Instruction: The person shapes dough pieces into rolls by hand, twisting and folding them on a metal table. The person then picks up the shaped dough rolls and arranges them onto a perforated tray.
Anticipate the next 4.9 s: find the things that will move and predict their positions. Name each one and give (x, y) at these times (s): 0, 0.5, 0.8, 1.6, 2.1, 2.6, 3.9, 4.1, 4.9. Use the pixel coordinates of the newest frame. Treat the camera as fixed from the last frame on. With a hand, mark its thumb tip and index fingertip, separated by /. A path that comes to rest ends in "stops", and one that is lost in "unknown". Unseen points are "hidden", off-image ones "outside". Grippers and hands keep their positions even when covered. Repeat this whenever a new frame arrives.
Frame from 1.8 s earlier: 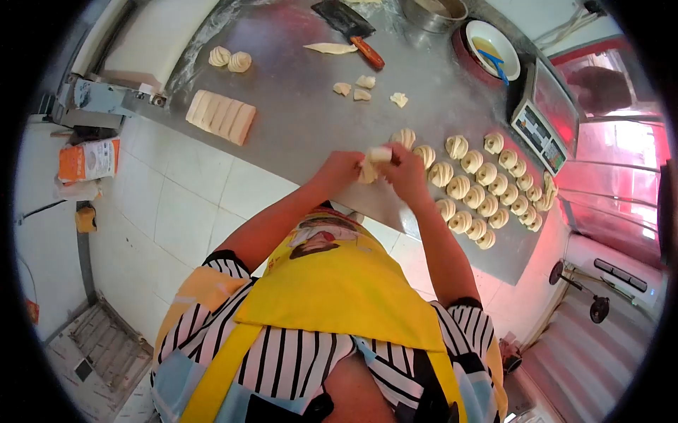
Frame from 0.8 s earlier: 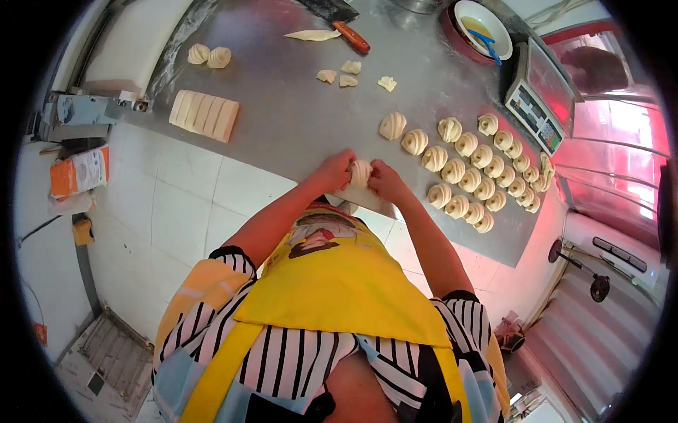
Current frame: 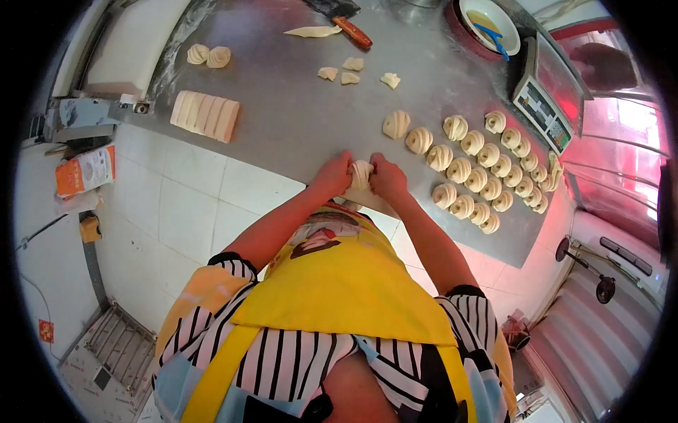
dough piece shaped into a roll: (361, 174) (425, 190) stops
dough piece shaped into a roll: (228, 122) (228, 122) (228, 122) (221, 124) (285, 127) (345, 148) (345, 157) stops
left hand: (351, 173)/(349, 163) (415, 188)/(413, 180) (409, 185)/(405, 173) (185, 142)/(184, 135) (271, 112)/(286, 117) (340, 147)/(342, 143) (335, 164)/(343, 157) (335, 146)/(339, 138) (334, 153)/(335, 143)
right hand: (373, 173)/(375, 166) (429, 216)/(430, 207) (415, 226)/(413, 219) (223, 120)/(232, 106) (300, 125)/(303, 120) (354, 150)/(361, 148) (359, 135)/(352, 143) (358, 133)/(348, 137) (352, 161)/(357, 153)

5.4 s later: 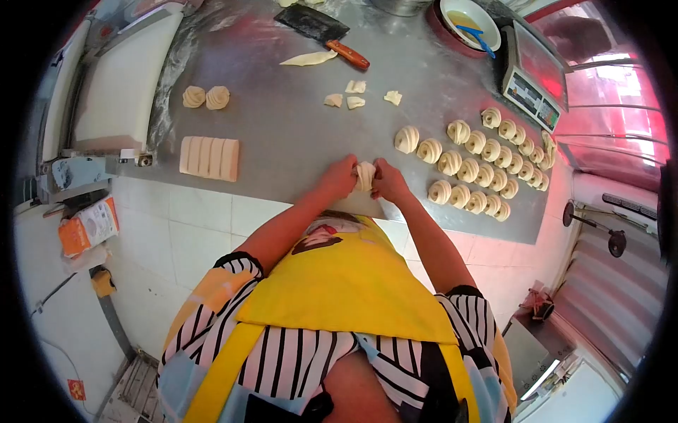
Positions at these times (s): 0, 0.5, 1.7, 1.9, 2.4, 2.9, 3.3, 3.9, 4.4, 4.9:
dough piece shaped into a roll: (366, 176) (369, 176) hidden hidden (418, 189) stops
dough piece shaped into a roll: (230, 160) (230, 160) (227, 163) (217, 173) (320, 165) (366, 181) (392, 196) (388, 196) (372, 196) (361, 187)
left hand: (356, 175)/(353, 165) (356, 175)/(352, 167) (224, 216)/(219, 204) (222, 183)/(210, 162) (316, 171)/(321, 156) (359, 180)/(360, 172) (380, 178)/(385, 182) (371, 192)/(375, 180) (364, 184)/(366, 168) (354, 187)/(354, 178)
right hand: (372, 182)/(374, 173) (373, 178)/(378, 170) (228, 155)/(227, 137) (230, 175)/(229, 155) (329, 175)/(329, 158) (364, 184)/(367, 173) (404, 205)/(403, 187) (391, 198)/(391, 186) (377, 172)/(369, 179) (369, 186)/(370, 182)

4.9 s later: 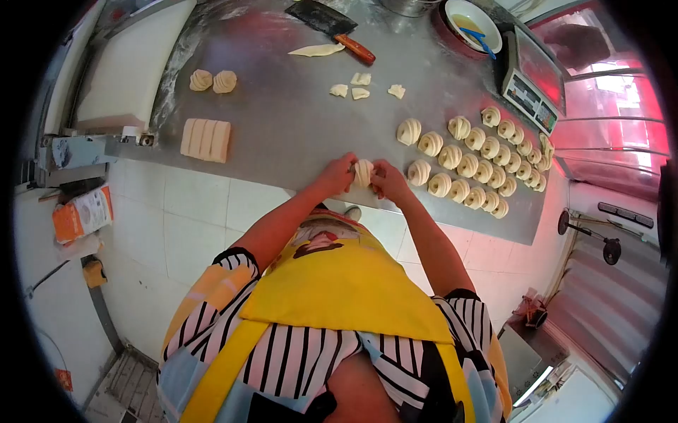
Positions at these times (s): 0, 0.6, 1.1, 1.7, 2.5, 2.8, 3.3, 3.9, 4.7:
dough piece shaped into a roll: (363, 172) (366, 173) (369, 173) (398, 161) stops
dough piece shaped into a roll: (220, 142) (220, 142) (220, 142) (220, 142) (263, 131) (322, 139) (317, 186) (303, 189) (347, 144)
left hand: (355, 175)/(356, 166) (355, 172)/(354, 163) (357, 171)/(356, 164) (337, 167)/(340, 154) (255, 138)/(259, 124) (319, 140)/(331, 133) (334, 161)/(339, 187) (315, 185)/(313, 198) (331, 131)/(337, 137)
right hand: (370, 174)/(371, 171) (373, 177)/(376, 171) (372, 174)/(375, 166) (351, 161)/(350, 158) (269, 126)/(278, 121) (326, 159)/(334, 151) (341, 176)/(330, 160) (335, 177)/(325, 164) (356, 163)/(354, 138)

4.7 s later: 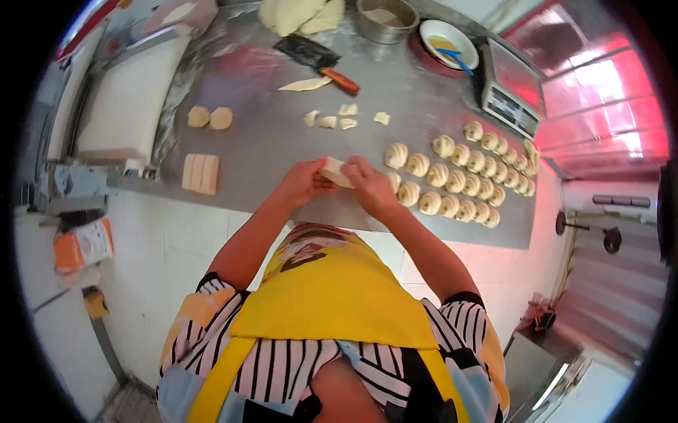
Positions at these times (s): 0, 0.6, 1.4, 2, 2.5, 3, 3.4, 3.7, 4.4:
dough piece shaped into a roll: (338, 172) (327, 181) (328, 182) (328, 188) (330, 187) (367, 174) (354, 170) stops
dough piece shaped into a roll: (210, 174) (210, 174) (210, 174) (210, 174) (210, 174) (210, 174) (210, 174) (207, 178) (308, 171)
left hand: (323, 161)/(329, 166) (325, 176)/(326, 169) (325, 183)/(325, 175) (325, 194)/(324, 186) (321, 189)/(319, 182) (359, 175)/(358, 164) (283, 200)/(283, 193) (244, 213)/(246, 210) (305, 177)/(308, 166)
right hand: (348, 189)/(344, 166) (340, 193)/(336, 179) (340, 178)/(336, 183) (342, 193)/(343, 184) (344, 187)/(345, 180) (387, 222)/(386, 220) (264, 169)/(270, 166) (207, 172)/(212, 154) (317, 185)/(319, 170)

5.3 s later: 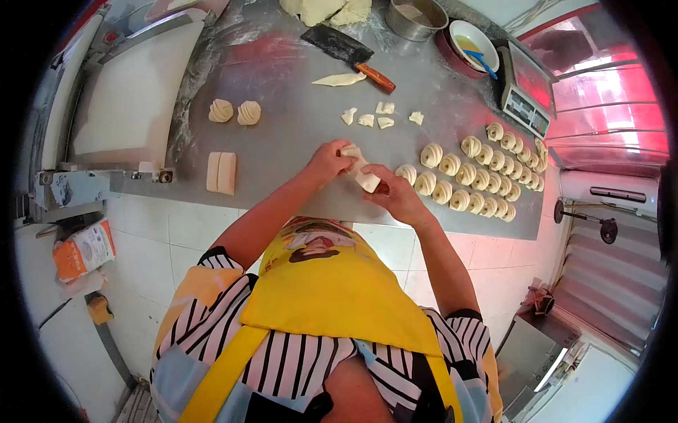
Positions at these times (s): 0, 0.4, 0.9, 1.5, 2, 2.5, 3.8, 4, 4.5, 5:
dough piece shaped into a roll: (360, 169) (367, 179) (361, 175) (356, 189) (358, 184) (386, 168) stops
dough piece shaped into a roll: (227, 173) (227, 173) (227, 173) (227, 173) (227, 173) (227, 173) (329, 159) (349, 169) (356, 183) (337, 186)
left hand: (351, 161)/(356, 155) (357, 182)/(358, 174) (353, 176)/(357, 171) (349, 189)/(348, 182) (351, 184)/(348, 180) (379, 168)/(376, 161) (322, 155)/(337, 157) (355, 165)/(365, 171) (361, 149)/(374, 192) (353, 161)/(354, 192)
right hand: (367, 197)/(366, 172) (372, 160)/(367, 167) (374, 168)/(366, 175) (365, 191)/(367, 181) (369, 186)/(371, 180) (412, 221)/(409, 218) (321, 180)/(326, 162) (376, 181)/(383, 161) (382, 176)/(380, 172) (363, 184)/(357, 173)

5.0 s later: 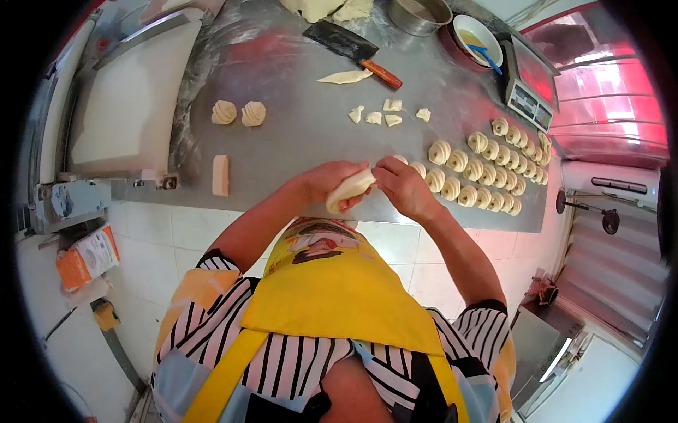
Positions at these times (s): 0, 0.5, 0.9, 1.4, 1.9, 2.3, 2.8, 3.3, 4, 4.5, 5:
dough piece shaped into a roll: (351, 188) (362, 155) (374, 166) (373, 168) (374, 175) (357, 176) (345, 180) (346, 179) (367, 159) stops
rectangular dough strip: (220, 176) (220, 176) (220, 176) (220, 176) (220, 176) (220, 176) (220, 176) (220, 176) (220, 176) (218, 176) (282, 168)
left hand: (367, 164)/(368, 195) (362, 147)/(366, 141) (368, 154)/(372, 158) (367, 163)/(368, 157) (367, 178)/(371, 165) (352, 174)/(355, 165) (336, 179)/(337, 171) (334, 176)/(333, 168) (335, 167)/(334, 155) (220, 185)/(207, 169) (278, 179)/(275, 164)
right hand: (378, 186)/(371, 175) (367, 165)/(370, 149) (386, 177)/(391, 162) (382, 189)/(381, 169) (380, 158)/(380, 160) (364, 164)/(354, 178) (353, 182)/(356, 173) (357, 181)/(359, 174) (373, 178)/(370, 175) (220, 173)/(219, 157) (290, 174)/(284, 159)

